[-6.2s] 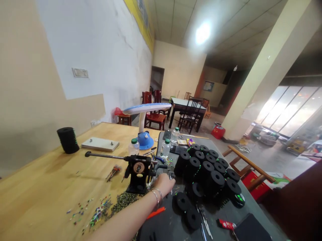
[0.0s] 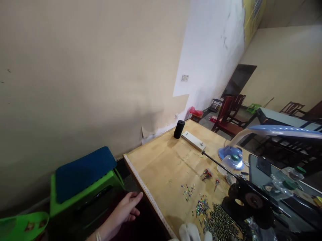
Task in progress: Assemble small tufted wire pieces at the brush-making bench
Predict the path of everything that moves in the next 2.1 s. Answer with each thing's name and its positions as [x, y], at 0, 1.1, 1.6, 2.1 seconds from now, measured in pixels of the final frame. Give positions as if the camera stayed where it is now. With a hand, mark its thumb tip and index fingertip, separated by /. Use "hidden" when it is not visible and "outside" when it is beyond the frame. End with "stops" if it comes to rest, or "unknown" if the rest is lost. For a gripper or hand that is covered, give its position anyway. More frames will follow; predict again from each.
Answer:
left hand: [143, 191]/[141, 196] [149, 116]/[145, 122] [139, 122]/[136, 121] [160, 208]/[162, 200]

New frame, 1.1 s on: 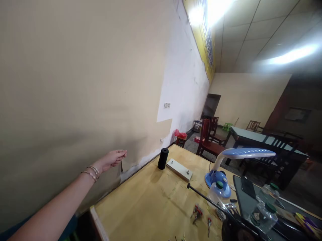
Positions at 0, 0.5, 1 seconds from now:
left hand: [129, 150]/[124, 157] [117, 155]/[113, 155] outside

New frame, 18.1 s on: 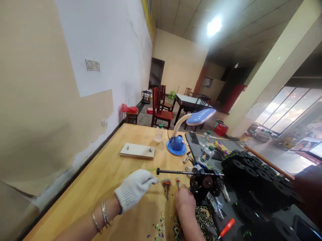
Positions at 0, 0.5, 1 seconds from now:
small red tufted wire piece: [178, 183] [171, 181] [171, 182]
left hand: [154, 179]/[154, 183] [144, 189]/[147, 194] [141, 191]/[145, 196]
right hand: [181, 191]/[180, 191] [174, 188]/[171, 193] [167, 186]/[171, 188]

